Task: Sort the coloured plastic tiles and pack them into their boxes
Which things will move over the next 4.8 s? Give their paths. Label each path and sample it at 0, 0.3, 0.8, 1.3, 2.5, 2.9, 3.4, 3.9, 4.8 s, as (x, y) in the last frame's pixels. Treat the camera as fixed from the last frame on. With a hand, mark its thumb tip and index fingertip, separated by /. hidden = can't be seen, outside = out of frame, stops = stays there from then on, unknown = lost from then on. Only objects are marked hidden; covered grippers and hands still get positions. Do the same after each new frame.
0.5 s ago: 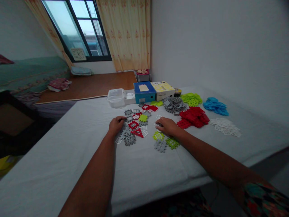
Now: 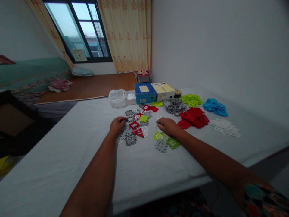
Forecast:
white square frame piece: (157, 125) (157, 125) (179, 113) (232, 120) hidden hidden hidden hidden hidden
white window lattice piece: (145, 128) (145, 128) (145, 128) (145, 128) (145, 128) (149, 125) (188, 119) (231, 119) hidden
right hand: (157, 126)/(157, 125) (157, 126)/(159, 126) (185, 115)/(183, 114) (228, 117)/(226, 117) (150, 131)/(148, 129) (151, 126)/(150, 125) (191, 117)/(190, 116) (224, 116)/(224, 116) (146, 112)/(148, 110)

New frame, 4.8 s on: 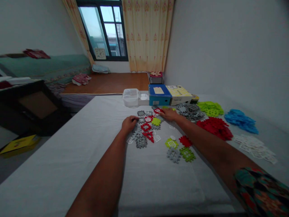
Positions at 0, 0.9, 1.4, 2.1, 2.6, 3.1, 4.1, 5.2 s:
lime green tile: hidden (169, 118) (219, 106) hidden hidden hidden hidden hidden
lime green tile: (168, 108) (168, 108) (168, 108) (168, 108) (159, 115) (183, 105) hidden hidden
solid lime green square tile: (156, 122) (156, 122) (156, 122) (156, 122) (156, 122) (156, 122) (156, 122) (207, 97)
right hand: (159, 114)/(160, 113) (170, 115)/(167, 113) (218, 101)/(218, 103) (171, 115)/(169, 113) (159, 118)/(158, 114) (185, 104)/(184, 103) (188, 105)/(187, 105) (203, 99)/(202, 99)

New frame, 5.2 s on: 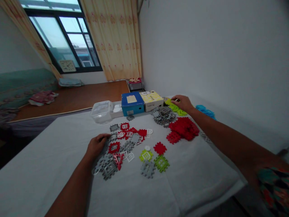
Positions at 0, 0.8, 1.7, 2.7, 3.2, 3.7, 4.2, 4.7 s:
solid lime green square tile: (170, 102) (183, 104) hidden hidden hidden hidden hidden hidden
lime green tile with window insert: (162, 163) (162, 163) (163, 165) (184, 101) hidden hidden hidden hidden
solid lime green square tile: (146, 156) (146, 156) (146, 156) (146, 156) (146, 156) (146, 156) (146, 146) (146, 148)
right hand: (171, 102)/(170, 102) (183, 101)/(183, 101) (164, 174)/(157, 163) (185, 102)/(187, 102) (176, 102)/(174, 102) (150, 162)/(143, 156) (148, 144)/(144, 141) (150, 153)/(144, 144)

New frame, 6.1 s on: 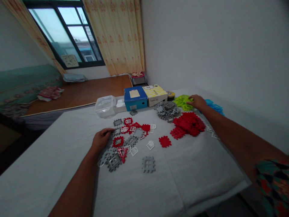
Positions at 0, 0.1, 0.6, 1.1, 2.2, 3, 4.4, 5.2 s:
solid red square tile: (165, 142) (165, 142) (170, 137) (171, 140) stops
solid red square tile: (146, 128) (146, 128) (146, 128) (146, 128) hidden (145, 138) (185, 126) hidden
right hand: (186, 100)/(189, 98) (186, 100)/(186, 98) (172, 144)/(168, 141) (147, 133)/(144, 127) (146, 140)/(142, 131) (145, 148)/(142, 141) (191, 128)/(188, 126) (144, 135)/(142, 133)

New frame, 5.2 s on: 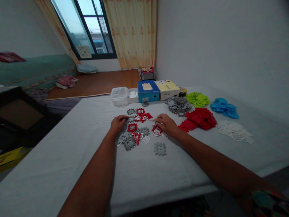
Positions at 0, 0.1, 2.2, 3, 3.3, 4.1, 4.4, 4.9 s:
grey square tile: (156, 121) (159, 116) (175, 99) hidden hidden hidden hidden hidden
grey square frame tile: (144, 131) (144, 131) (144, 131) (146, 131) (150, 125) hidden hidden hidden
grey tile with window insert: (130, 143) (130, 143) (130, 143) (130, 143) (130, 143) (130, 143) (130, 145) (144, 138)
right hand: (156, 124)/(153, 122) (162, 118)/(160, 115) (173, 99)/(173, 97) (147, 137)/(143, 129) (150, 128)/(148, 122) (163, 110)/(162, 107) (131, 150)/(125, 142) (140, 138)/(138, 130)

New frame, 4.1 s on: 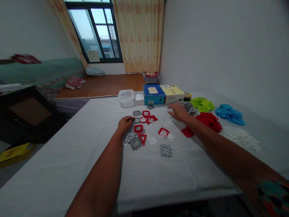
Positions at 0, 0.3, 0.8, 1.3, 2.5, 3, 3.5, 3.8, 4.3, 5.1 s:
grey tile with window insert: (136, 144) (136, 145) (151, 139) (178, 111) (180, 111) (180, 111) (180, 111) (180, 111) hidden hidden
red square frame tile: (138, 128) (138, 128) (138, 128) (138, 128) (143, 130) (145, 132) (159, 124) (157, 127) (152, 132) (152, 132)
small grey tile: hidden hidden hidden hidden (147, 135) (151, 128) (163, 123) (163, 128) (179, 107) (174, 114)
red triangle tile: (143, 139) (144, 140) (145, 141) (144, 140) (150, 141) stops
right hand: (168, 113)/(167, 110) (137, 149)/(131, 141) (147, 138)/(144, 131) (178, 113)/(178, 107) (149, 133)/(147, 131) (150, 134)/(147, 125) (162, 123)/(161, 120) (161, 124)/(158, 121) (181, 106)/(180, 104) (174, 112)/(171, 110)

